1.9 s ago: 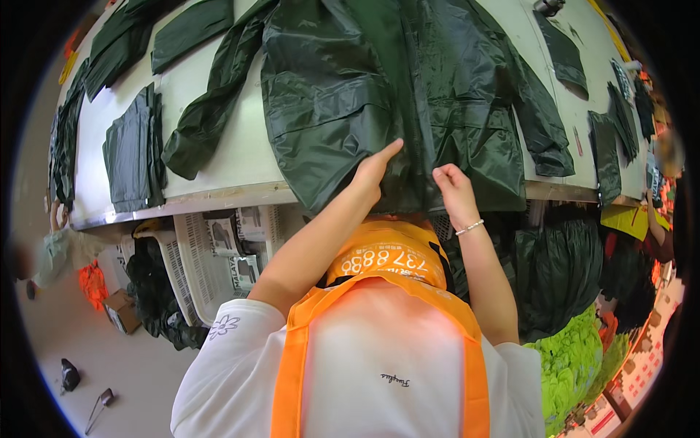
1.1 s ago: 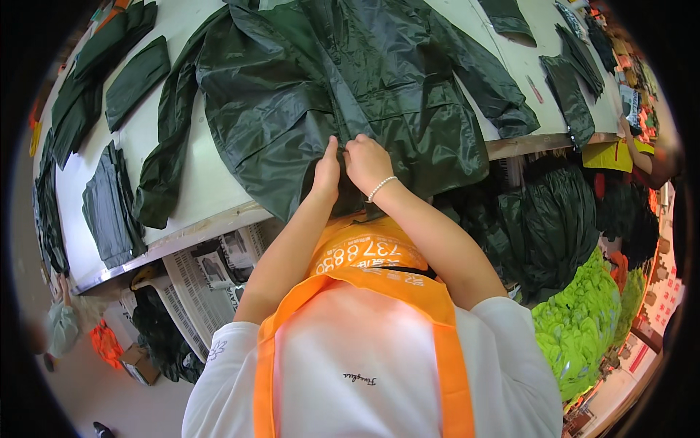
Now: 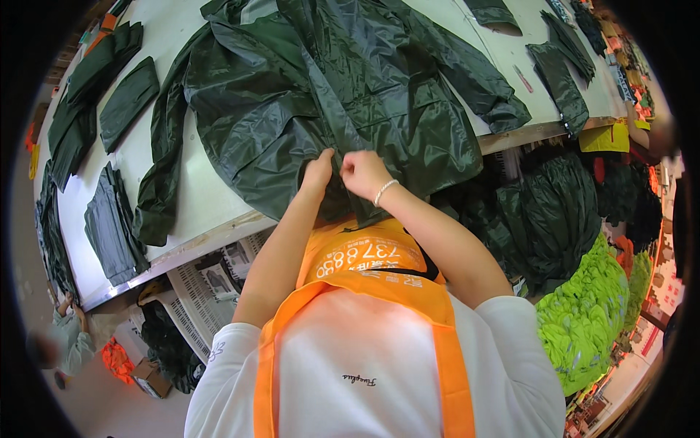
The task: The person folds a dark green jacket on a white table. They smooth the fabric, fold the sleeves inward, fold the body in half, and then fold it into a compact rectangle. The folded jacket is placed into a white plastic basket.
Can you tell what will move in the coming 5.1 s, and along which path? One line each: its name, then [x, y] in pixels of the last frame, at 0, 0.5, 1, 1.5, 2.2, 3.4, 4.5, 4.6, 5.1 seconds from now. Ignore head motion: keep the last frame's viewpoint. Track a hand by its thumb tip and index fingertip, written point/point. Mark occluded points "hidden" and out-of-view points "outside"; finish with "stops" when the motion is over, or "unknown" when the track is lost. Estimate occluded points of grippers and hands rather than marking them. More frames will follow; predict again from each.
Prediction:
dark green rain jacket: [324, 90] [328, 87] [319, 95] [320, 97] [309, 109] [326, 96] [295, 94] [291, 95] [264, 79]
left hand: [329, 148]/[330, 159] [337, 147]/[332, 160] [339, 176]/[341, 181] [347, 180]/[350, 184] [348, 214]/[344, 228] [393, 160]/[376, 170] [259, 172]/[234, 162] [264, 185]/[237, 170] [183, 119]/[158, 119]
right hand: [346, 169]/[347, 171] [347, 182]/[347, 185] [355, 182]/[355, 184] [355, 180]/[354, 182] [319, 105]/[312, 105] [510, 160]/[510, 162] [380, 126]/[368, 89] [383, 116]/[378, 85] [259, 6]/[259, 2]

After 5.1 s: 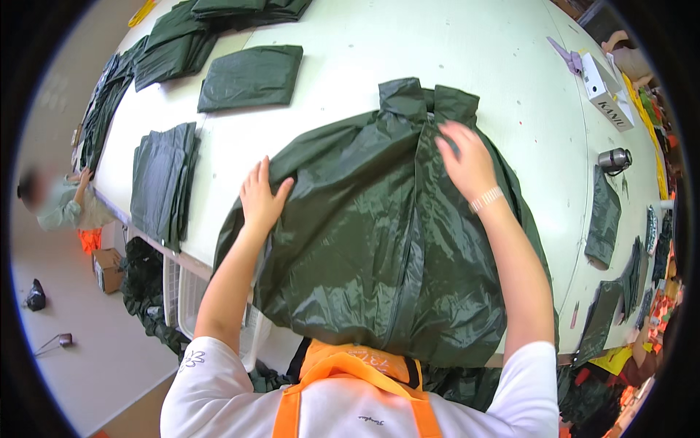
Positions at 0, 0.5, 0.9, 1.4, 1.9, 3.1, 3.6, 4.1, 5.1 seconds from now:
dark green rain jacket: [388, 230] [379, 194] [392, 201] [392, 209] [385, 213] [381, 215] [390, 221] [388, 226] [408, 229]
left hand: [288, 182]/[264, 158] [255, 140]/[250, 137] [401, 126]/[391, 128] [415, 123]/[408, 134] [407, 114]/[408, 125] [400, 117]/[402, 127] [393, 201]/[375, 197] [391, 214]/[381, 225] [325, 246]/[312, 214]
right hand: [441, 141]/[444, 130] [403, 66]/[410, 74] [414, 137]/[425, 131] [417, 135]/[419, 135] [410, 129]/[416, 134] [403, 134]/[409, 136] [398, 220]/[409, 222] [384, 232]/[394, 226] [467, 293]/[494, 280]

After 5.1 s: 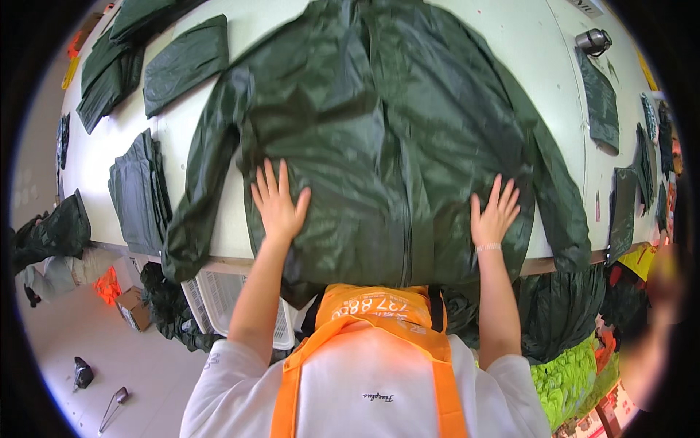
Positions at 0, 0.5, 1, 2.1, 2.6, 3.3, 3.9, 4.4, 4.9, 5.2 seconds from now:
dark green rain jacket: [388, 142] [394, 129] [387, 136] [387, 160] [405, 183] [398, 169] [379, 165] [372, 228] [439, 323] [526, 382]
left hand: [308, 190]/[282, 161] [404, 158]/[383, 170] [395, 148]/[393, 173] [380, 258]/[390, 263] [396, 267]/[395, 265] [398, 265]/[394, 261] [298, 294]/[272, 295] [468, 254]/[476, 233] outside outside
right hand: [475, 196]/[501, 176] [421, 170]/[427, 164] [403, 174]/[409, 169] [428, 262]/[428, 258] [444, 268]/[446, 260] [404, 290]/[402, 280] [506, 86]/[517, 78] [480, 224]/[463, 212] [527, 290]/[525, 285] [608, 333]/[607, 328]

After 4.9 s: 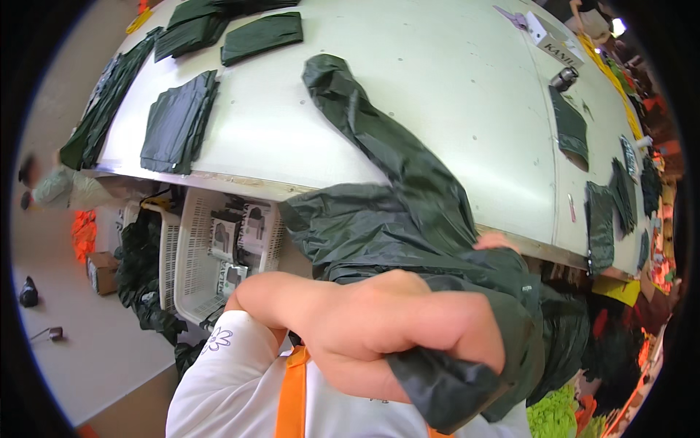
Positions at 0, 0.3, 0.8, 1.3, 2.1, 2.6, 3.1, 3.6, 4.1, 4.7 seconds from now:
dark green rain jacket: [427, 246] [529, 319] [401, 125] [369, 126] [362, 119] [376, 111] [383, 98] [368, 128] [376, 101] [387, 120]
left hand: [454, 396]/[476, 381] [406, 324]/[429, 308] [270, 222]/[258, 213] [254, 142]/[249, 136] [277, 122]/[265, 100] [338, 35]/[326, 46] [312, 85]/[308, 67] unknown
right hand: [510, 280]/[507, 278] [603, 305]/[600, 302] outside [459, 125]/[470, 108] [471, 122]/[477, 106] [454, 130]/[463, 114] [452, 131]/[463, 115] [432, 179]/[454, 161] [429, 134]/[446, 115] [485, 239]/[498, 207]

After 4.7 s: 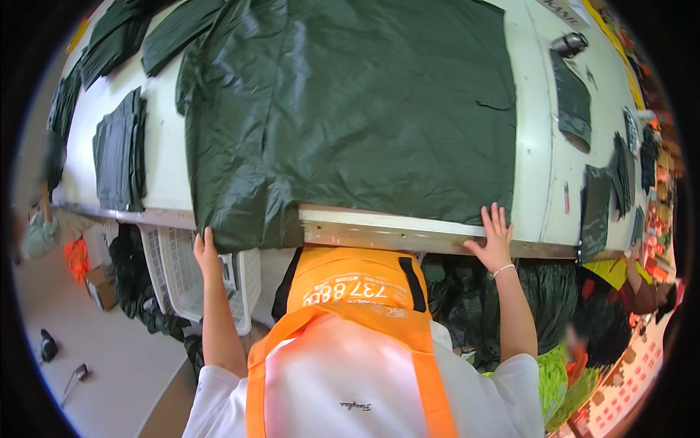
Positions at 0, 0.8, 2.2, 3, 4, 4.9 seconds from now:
dark green rain jacket: [350, 109] [320, 81] [340, 113] [366, 101] [353, 89] [329, 154]
left hand: [209, 228]/[214, 231] [132, 123]/[160, 117] [215, 171]/[206, 173] [317, 134]/[316, 98] [244, 6]/[232, 12] [241, 211]/[243, 201]
right hand: [469, 242]/[486, 207] [557, 134]/[547, 131] [479, 161]/[486, 144] [502, 141]/[514, 119] [479, 53]/[469, 31] [474, 193]/[480, 183]

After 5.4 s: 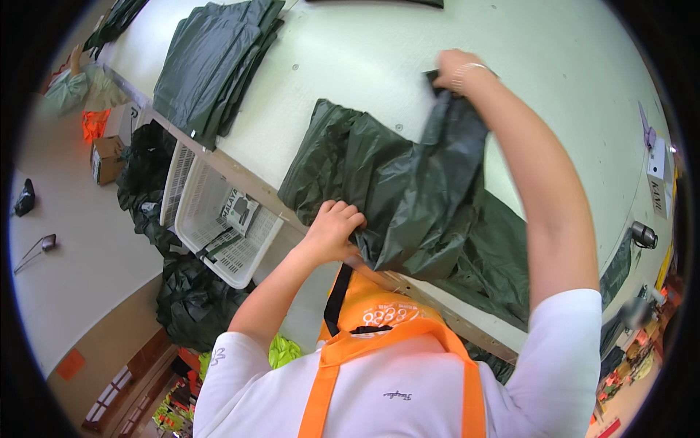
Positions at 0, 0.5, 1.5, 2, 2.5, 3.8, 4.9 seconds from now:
dark green rain jacket: [427, 203] [446, 239] [466, 237] [488, 252] [474, 244] [433, 216] [387, 183]
left hand: [353, 243]/[360, 227] [371, 186]/[368, 173] [440, 249]/[460, 199] [390, 181]/[382, 143] [495, 265]/[523, 245] [466, 225]/[463, 213] [436, 258]/[457, 204]
right hand: [446, 84]/[454, 74] [586, 431]/[594, 418] [562, 274]/[561, 279] [545, 296]/[560, 288] [536, 287]/[555, 295] [505, 227]/[518, 211] [487, 96]/[489, 111]

